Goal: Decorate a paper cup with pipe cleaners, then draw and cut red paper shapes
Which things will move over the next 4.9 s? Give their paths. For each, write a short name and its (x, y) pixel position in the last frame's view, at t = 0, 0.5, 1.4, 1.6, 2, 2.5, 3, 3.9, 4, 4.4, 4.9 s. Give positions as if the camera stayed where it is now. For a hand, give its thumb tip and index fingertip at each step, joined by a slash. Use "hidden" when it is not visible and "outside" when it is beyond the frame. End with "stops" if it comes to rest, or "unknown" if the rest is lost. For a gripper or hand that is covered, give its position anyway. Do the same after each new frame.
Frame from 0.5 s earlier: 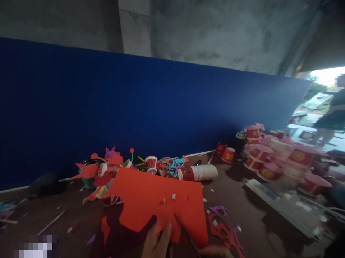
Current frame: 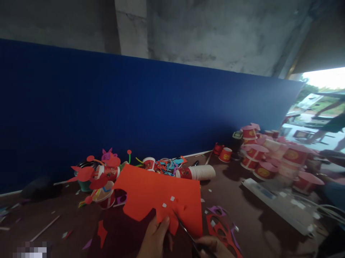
red paper sheet: (161, 200) (160, 191) (163, 195) (162, 198) (166, 191) (163, 193) (161, 197) (157, 187) stops
black-handled scissors: hidden (190, 230) (182, 226) (181, 222) (180, 217) (179, 215) (174, 202) (157, 193) (155, 195) stops
left hand: (171, 214)/(171, 230) (170, 205)/(173, 215) (169, 207)/(177, 219) (171, 212)/(178, 216) (163, 203)/(166, 208) (162, 203)/(164, 210) (159, 201)/(159, 209) (145, 191)/(147, 197) (145, 191)/(147, 199) (148, 192)/(149, 199) (147, 190)/(145, 199)

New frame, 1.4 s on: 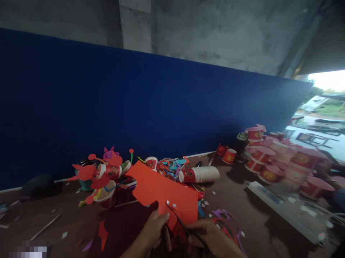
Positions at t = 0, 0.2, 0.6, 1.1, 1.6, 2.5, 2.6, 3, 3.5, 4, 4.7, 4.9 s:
red paper sheet: (166, 196) (165, 199) (169, 192) (166, 194) (164, 198) (160, 188) stops
black-handled scissors: (187, 229) (185, 226) (184, 221) (183, 217) (178, 205) (160, 195) (158, 196) (157, 196) (157, 198) (157, 196) stops
left hand: (173, 210)/(180, 222) (175, 215)/(181, 218) (166, 205)/(169, 210) (165, 205)/(167, 212) (162, 202)/(161, 211) (148, 192)/(149, 198) (148, 192)/(149, 200) (151, 193)/(151, 200) stops
right hand: (184, 240)/(183, 245) (185, 235)/(185, 241) (186, 229)/(179, 227) (184, 220)/(179, 222) (181, 209)/(176, 209) (152, 200)/(156, 200) (151, 202)/(155, 204) (149, 206)/(156, 203) (151, 203)/(154, 203) (151, 203)/(155, 204) (151, 203)/(155, 203) (152, 201)/(157, 203)

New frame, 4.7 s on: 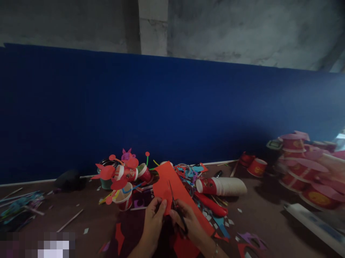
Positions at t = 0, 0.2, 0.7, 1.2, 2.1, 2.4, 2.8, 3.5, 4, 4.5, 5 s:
left hand: (168, 200)/(164, 209) (168, 200)/(164, 208) (167, 199)/(165, 207) (166, 198)/(164, 206) (169, 199)/(166, 197) (165, 197)/(163, 205) (166, 199)/(164, 206) (166, 199)/(162, 207) (166, 199)/(166, 203) (166, 198)/(165, 202) (166, 198)/(163, 207)
right hand: (167, 213)/(171, 213) (168, 210)/(173, 213) (169, 210)/(173, 214) (169, 210)/(172, 214) (171, 207)/(175, 209) (168, 213)/(172, 216) (169, 212)/(171, 215) (168, 211)/(172, 214) (166, 216)/(171, 218) stops

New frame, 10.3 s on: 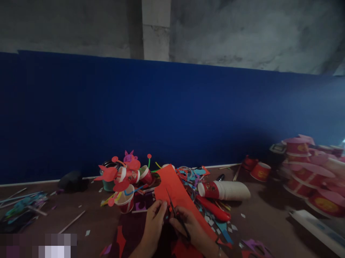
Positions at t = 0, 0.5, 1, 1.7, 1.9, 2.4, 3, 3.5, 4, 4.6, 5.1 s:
right hand: (169, 218)/(172, 221) (169, 218)/(174, 221) (169, 218)/(174, 221) (169, 220)/(174, 222) (169, 220)/(172, 222) (169, 222)/(173, 223) (169, 220)/(174, 223) (170, 220)/(174, 221) (170, 220)/(174, 223) (173, 223)/(173, 211) (173, 227)/(172, 213)

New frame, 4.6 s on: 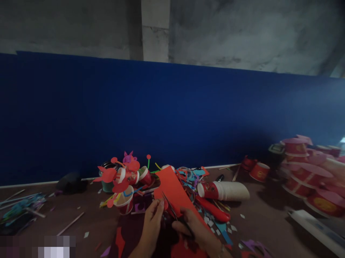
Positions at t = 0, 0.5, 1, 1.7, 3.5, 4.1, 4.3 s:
black-handled scissors: (176, 216) (175, 218) (180, 206) (188, 206) (173, 214) stops
left hand: (164, 201)/(164, 211) (166, 203)/(163, 215) (168, 202)/(166, 214) (167, 204)/(165, 214) (168, 203)/(166, 202) (169, 203)/(168, 206) (169, 204)/(168, 206)
right hand: (172, 224)/(172, 212) (172, 228)/(171, 214) (173, 211)/(179, 216) (178, 209)/(181, 202) (167, 225)/(172, 227) stops

